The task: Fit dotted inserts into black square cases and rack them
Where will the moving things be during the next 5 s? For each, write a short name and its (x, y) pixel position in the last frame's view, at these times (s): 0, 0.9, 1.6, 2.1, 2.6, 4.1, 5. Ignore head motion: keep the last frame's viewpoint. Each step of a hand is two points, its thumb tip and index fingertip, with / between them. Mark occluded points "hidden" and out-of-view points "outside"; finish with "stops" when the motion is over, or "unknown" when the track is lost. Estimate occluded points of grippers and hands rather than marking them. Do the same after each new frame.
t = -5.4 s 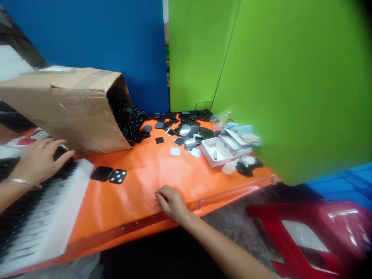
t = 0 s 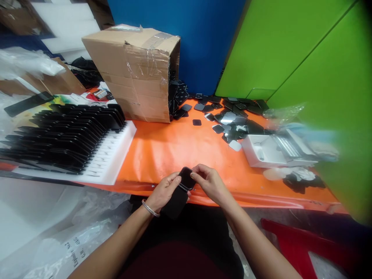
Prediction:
black hinged case with white dots: (180, 193) (184, 199) (186, 182) (169, 172) (166, 177) (172, 177) (174, 187)
black square insert: (187, 177) (188, 181) (199, 178) (180, 181) (173, 189) (182, 167) (176, 171)
left hand: (183, 175)/(188, 177) (196, 192)/(190, 177) (179, 175)/(187, 169) (162, 153)/(171, 159) (163, 156)/(171, 164) (162, 176)/(172, 168) (181, 187)/(180, 182)
right hand: (191, 173)/(194, 179) (182, 172)/(185, 182) (200, 171)/(194, 173) (182, 178)/(179, 180) (167, 181)/(171, 185) (186, 164)/(184, 166) (176, 172)/(176, 174)

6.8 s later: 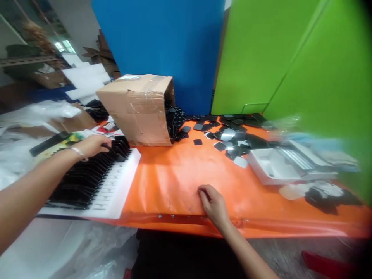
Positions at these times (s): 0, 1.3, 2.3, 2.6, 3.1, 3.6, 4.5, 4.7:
black hinged case: hidden hidden (198, 152) (185, 180) (183, 192) stops
black hinged case: hidden hidden hidden (194, 146) (191, 146) (192, 162) (175, 171) (182, 167)
black hinged case: hidden hidden hidden (202, 137) (199, 136) (190, 149) stops
left hand: (113, 148)/(109, 149) (188, 137)/(186, 119) (196, 151)/(203, 149) (187, 188)/(192, 170) (182, 194)/(180, 179) (182, 193)/(180, 182) (177, 171)/(178, 161) (181, 171)/(185, 159)
right hand: (202, 191)/(198, 191) (204, 193)/(198, 192) (204, 193)/(198, 191) (207, 178)/(203, 178) (200, 144)/(201, 138) (199, 169)/(195, 154) (186, 171)/(181, 167) (197, 162)/(190, 157)

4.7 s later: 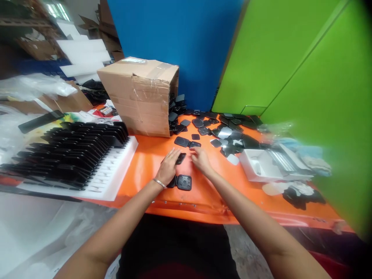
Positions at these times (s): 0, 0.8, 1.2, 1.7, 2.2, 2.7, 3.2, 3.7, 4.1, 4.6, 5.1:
small white open box: (259, 165) (259, 165) (259, 165) (259, 166) (248, 155) (242, 152) (245, 152) (252, 151) (262, 161) (267, 164) (267, 164)
thin silver rod: hidden hidden hidden hidden (267, 145) (267, 141) (362, 176) (323, 210) (321, 210) (331, 219) (327, 213)
left hand: (178, 162)/(182, 152) (177, 168)/(176, 158) (179, 171)/(176, 162) (175, 183)/(176, 175) (176, 187)/(178, 176) (176, 186)/(177, 175) (235, 169)/(241, 160) (248, 151)/(246, 150) (265, 170)/(260, 173) (254, 178)/(259, 174) (248, 203)/(254, 204)
right hand: (193, 156)/(187, 150) (196, 156)/(193, 149) (254, 168)/(244, 164) (256, 162)/(258, 163) (260, 151)/(258, 153) (258, 148)/(258, 148) (337, 167)/(334, 167) (311, 200)/(302, 200) (309, 199)/(302, 200) (317, 205)/(312, 205) (308, 201)/(307, 206)

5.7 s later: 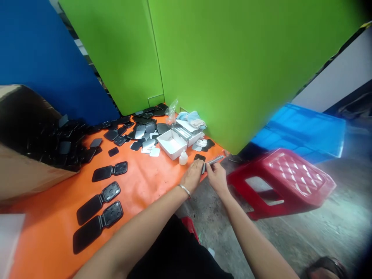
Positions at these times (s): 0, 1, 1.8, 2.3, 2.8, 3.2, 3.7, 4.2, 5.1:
black hinged case: (99, 226) (99, 226) (99, 226) (99, 226) (99, 226) (99, 226) (108, 220) (106, 222) (111, 219)
thin silver rod: (216, 160) (229, 152) (220, 157) (255, 168) (232, 172) (203, 179) (115, 223) (105, 220) (107, 226)
left hand: (201, 170)/(206, 160) (195, 162)/(198, 153) (206, 166)/(208, 159) (199, 171)/(205, 168) (210, 171)/(204, 158) (123, 204)/(128, 199) (100, 233)/(99, 218) (102, 230)/(101, 218) (103, 228)/(101, 216)
right hand: (205, 162)/(206, 166) (224, 149)/(221, 151) (212, 158)/(212, 162) (242, 161)/(241, 164) (223, 171)/(225, 173) (194, 183)/(196, 180) (101, 236)/(109, 229) (100, 230)/(102, 229) (98, 243)/(106, 240)

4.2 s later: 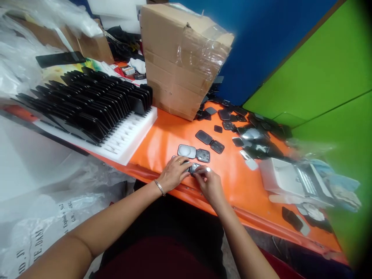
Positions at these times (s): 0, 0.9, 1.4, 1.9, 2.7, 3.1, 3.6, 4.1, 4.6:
thin silver rod: (203, 171) (208, 178) (212, 173) (211, 172) (211, 172) (203, 172) (223, 176) (211, 175) (205, 183)
left hand: (191, 172)/(195, 165) (191, 171)/(196, 163) (192, 174)/(197, 174) (196, 177)/(200, 175) stops
right hand: (196, 172)/(195, 173) (198, 182)/(197, 184) (204, 174)/(203, 175) (204, 176)/(202, 176) (205, 178)/(204, 178) (203, 175)/(203, 180) (214, 179)/(212, 180) (203, 178)/(202, 179) (201, 190)/(200, 191)

